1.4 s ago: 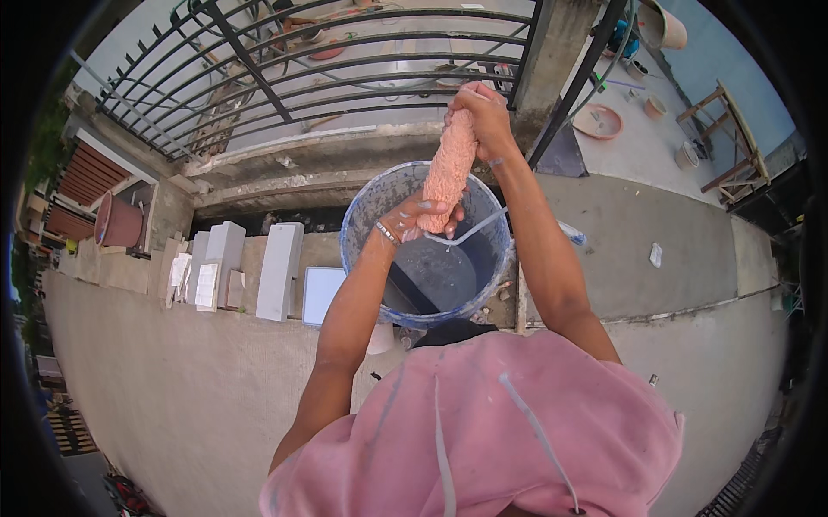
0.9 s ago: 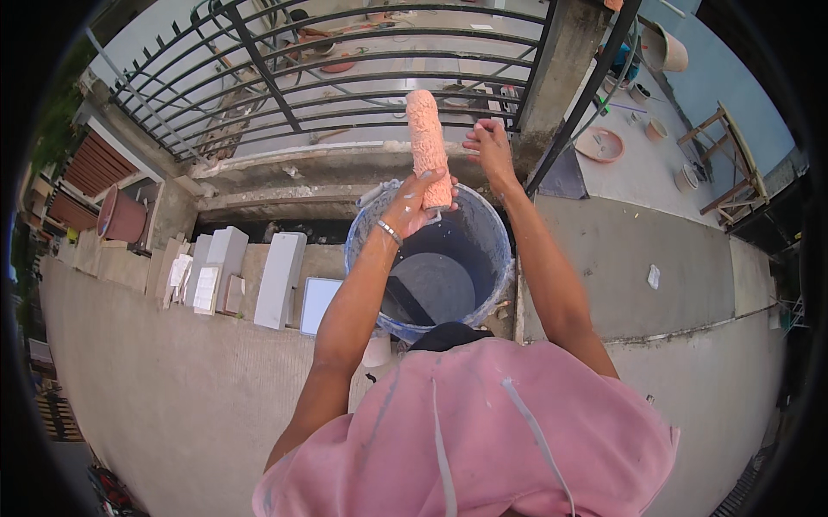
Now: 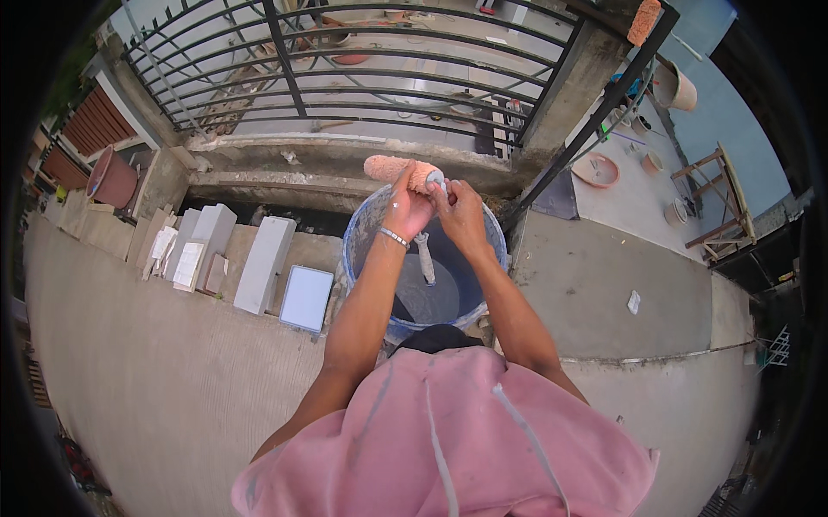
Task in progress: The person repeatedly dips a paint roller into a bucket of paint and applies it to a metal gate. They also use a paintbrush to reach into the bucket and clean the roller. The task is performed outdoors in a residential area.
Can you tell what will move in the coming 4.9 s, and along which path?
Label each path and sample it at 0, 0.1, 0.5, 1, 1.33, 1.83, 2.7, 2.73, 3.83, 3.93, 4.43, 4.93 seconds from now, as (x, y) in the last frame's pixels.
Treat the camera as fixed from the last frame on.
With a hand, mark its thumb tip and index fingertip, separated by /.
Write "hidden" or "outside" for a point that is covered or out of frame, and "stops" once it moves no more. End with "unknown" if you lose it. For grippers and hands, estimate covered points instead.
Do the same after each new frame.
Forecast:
paint roller with orange sleeve: (409, 176) (415, 175) (439, 186) (448, 182) (442, 191) (438, 209) (421, 243) (421, 243) (424, 216) (425, 213) stops
left hand: (408, 161)/(430, 166) (409, 164)/(433, 167) (417, 174)/(444, 170) (427, 169)/(446, 163) (426, 180)/(442, 173) (420, 200)/(442, 197) (431, 225)/(449, 247) (431, 225)/(449, 248) (431, 218)/(439, 217) (433, 216)/(439, 215) (443, 219)/(449, 218) (436, 210)/(445, 212)
right hand: (432, 186)/(445, 198) (436, 186)/(449, 199) (454, 189)/(462, 196) (484, 225)/(477, 230) (478, 248)/(477, 248) (466, 265)/(466, 262) (459, 269)/(460, 270) (460, 269)/(461, 270) (437, 292)/(452, 287) (439, 291)/(453, 286) (454, 296)/(468, 289) (455, 292)/(458, 292)

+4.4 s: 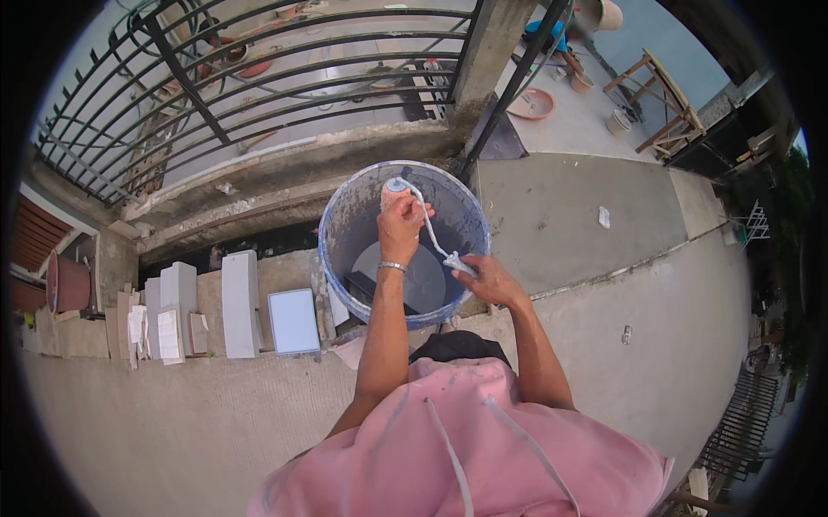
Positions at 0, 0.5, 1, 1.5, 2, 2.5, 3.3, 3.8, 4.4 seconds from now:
paint roller with orange sleeve: (397, 199) (394, 198) (406, 210) (387, 236) (398, 297) (406, 305) (409, 304) (390, 296) (393, 295)
left hand: (418, 203)/(423, 200) (411, 197)/(420, 196) (375, 222)/(383, 227) (337, 245)/(312, 228) (325, 258)/(307, 239) (328, 254)/(306, 249) (328, 259)/(313, 248) (331, 263)/(318, 254) (335, 258)/(320, 250)
right hand: (456, 275)/(464, 263) (457, 273)/(457, 270) (451, 268)/(460, 261) (422, 259)/(429, 261) (412, 309)/(413, 313) (414, 310)/(416, 312) (415, 314)/(417, 316) (410, 305)/(408, 309) (409, 311)/(407, 314)

